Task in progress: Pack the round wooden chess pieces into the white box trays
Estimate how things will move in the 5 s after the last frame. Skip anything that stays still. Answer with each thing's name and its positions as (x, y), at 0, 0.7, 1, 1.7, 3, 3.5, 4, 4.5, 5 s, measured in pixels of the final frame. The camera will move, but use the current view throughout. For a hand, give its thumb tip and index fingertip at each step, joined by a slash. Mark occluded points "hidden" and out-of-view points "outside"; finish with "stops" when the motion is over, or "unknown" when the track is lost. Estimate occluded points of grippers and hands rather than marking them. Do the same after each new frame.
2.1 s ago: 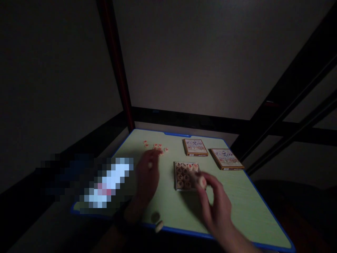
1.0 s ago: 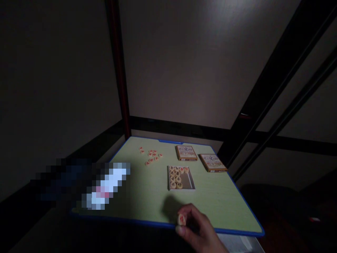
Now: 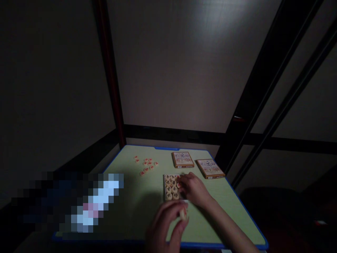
right hand: (183, 189)/(177, 185) (177, 175)/(173, 166) (176, 179)/(171, 172) (173, 180)/(173, 180) (181, 186)/(178, 184) (183, 177)/(182, 177) (183, 172)/(182, 173) (151, 161)/(151, 160) (147, 161)/(147, 160)

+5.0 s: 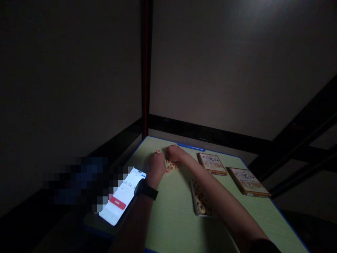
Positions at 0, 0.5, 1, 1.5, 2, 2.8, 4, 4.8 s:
round wooden chess piece: hidden (178, 152) (210, 172) hidden hidden hidden hidden hidden
round wooden chess piece: hidden hidden (200, 173) (205, 177) (205, 180) hidden (207, 179) (215, 195)
left hand: (159, 160)/(162, 160) (177, 150)/(179, 155) (201, 170)/(201, 171) (205, 180)/(201, 171) (205, 181)/(202, 176) (205, 173)/(200, 167) (211, 186)/(206, 175) (193, 162)/(191, 162)
right hand: (169, 157)/(168, 155) (179, 156)/(176, 150) (209, 174)/(206, 167) (205, 184)/(204, 176) (203, 188)/(206, 182) (220, 198)/(216, 197) (216, 189)/(210, 181) (219, 197)/(216, 196)

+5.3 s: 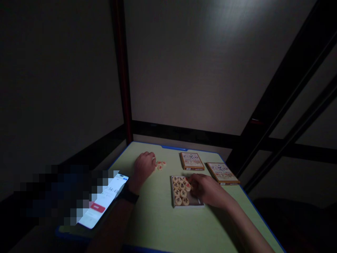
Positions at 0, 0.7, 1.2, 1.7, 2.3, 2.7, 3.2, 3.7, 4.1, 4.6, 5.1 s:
round wooden chess piece: hidden hidden hidden (181, 165) (193, 192) hidden hidden hidden hidden hidden hidden
round wooden chess piece: hidden hidden (162, 159) (172, 164) (176, 168) (176, 168) (178, 169) (180, 172) (185, 185) (191, 192) (189, 195)
left hand: (155, 159)/(156, 160) (162, 164)/(163, 163) (160, 159)/(166, 158) (174, 166)/(176, 161) (179, 172)/(179, 166) (180, 172)/(179, 167) (180, 173)/(180, 167) (182, 177)/(181, 167) (187, 189)/(186, 176) (179, 171)/(178, 167) (179, 174)/(180, 173)
right hand: (197, 191)/(191, 186) (185, 175)/(183, 174) (164, 164)/(163, 163) (182, 166)/(180, 167) (192, 195)/(193, 195) (196, 200)/(192, 198) (194, 195)/(189, 192) (194, 194)/(189, 192) (187, 189)/(181, 185) (195, 200)/(191, 199) (202, 194)/(199, 192)

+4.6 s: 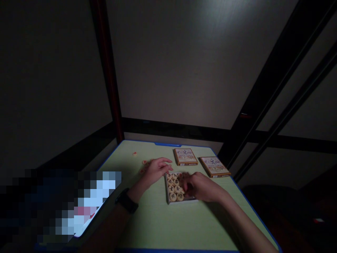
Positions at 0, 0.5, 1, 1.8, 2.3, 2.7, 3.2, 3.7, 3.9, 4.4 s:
round wooden chess piece: hidden hidden hidden hidden (180, 176) (180, 181) (180, 180) (179, 183) (186, 183) hidden
left hand: (173, 167)/(172, 164) (173, 171)/(174, 169) (172, 171)/(174, 172) (175, 173)/(177, 170) (185, 184)/(182, 177) (183, 187)/(181, 175) (182, 178)/(181, 172) (182, 182)/(182, 173) (181, 172)/(179, 169) (179, 168)/(176, 168)
right hand: (190, 194)/(185, 194) (196, 188)/(193, 187) (193, 191)/(189, 187) (189, 186)/(187, 184) (183, 180)/(180, 181) (182, 182)/(176, 181) (177, 186)/(179, 179) (181, 186)/(179, 182) (187, 187)/(185, 187) (188, 191)/(184, 190)

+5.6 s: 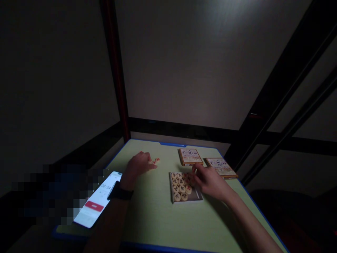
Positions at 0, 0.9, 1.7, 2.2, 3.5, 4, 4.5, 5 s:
round wooden chess piece: hidden hidden hidden hidden (180, 175) (180, 174) (181, 175) (183, 183)
left hand: (152, 164)/(148, 163) (148, 162)/(153, 162) (154, 158)/(154, 159) (156, 162)/(157, 161) (180, 183)/(185, 172) (182, 181)/(183, 171) (184, 182)/(184, 173) (186, 190)/(186, 174)
right hand: (195, 177)/(192, 175) (193, 173)/(191, 174) (192, 173)/(190, 175) (191, 173)/(190, 175) (199, 191)/(195, 192) (198, 193)/(196, 194) (196, 187)/(196, 187) (188, 187)/(179, 181)

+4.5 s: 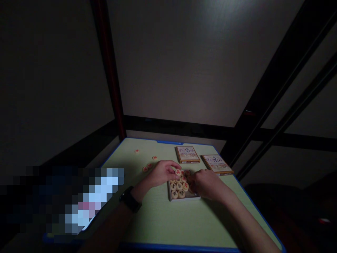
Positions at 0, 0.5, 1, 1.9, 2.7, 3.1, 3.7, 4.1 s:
round wooden chess piece: (179, 173) (180, 181) (191, 181) hidden hidden hidden hidden hidden
left hand: (181, 180)/(181, 171) (183, 187)/(183, 172) (181, 177)/(182, 166) (180, 172)/(179, 167) (144, 170)/(143, 170) (155, 164)/(151, 160) (172, 167)/(171, 167) (185, 173)/(183, 173)
right hand: (194, 184)/(193, 185) (185, 184)/(176, 179) (196, 184)/(191, 184) (193, 183)/(188, 178) (196, 182)/(191, 182) (196, 182)/(190, 182) (186, 173)/(179, 167) (185, 174)/(183, 175)

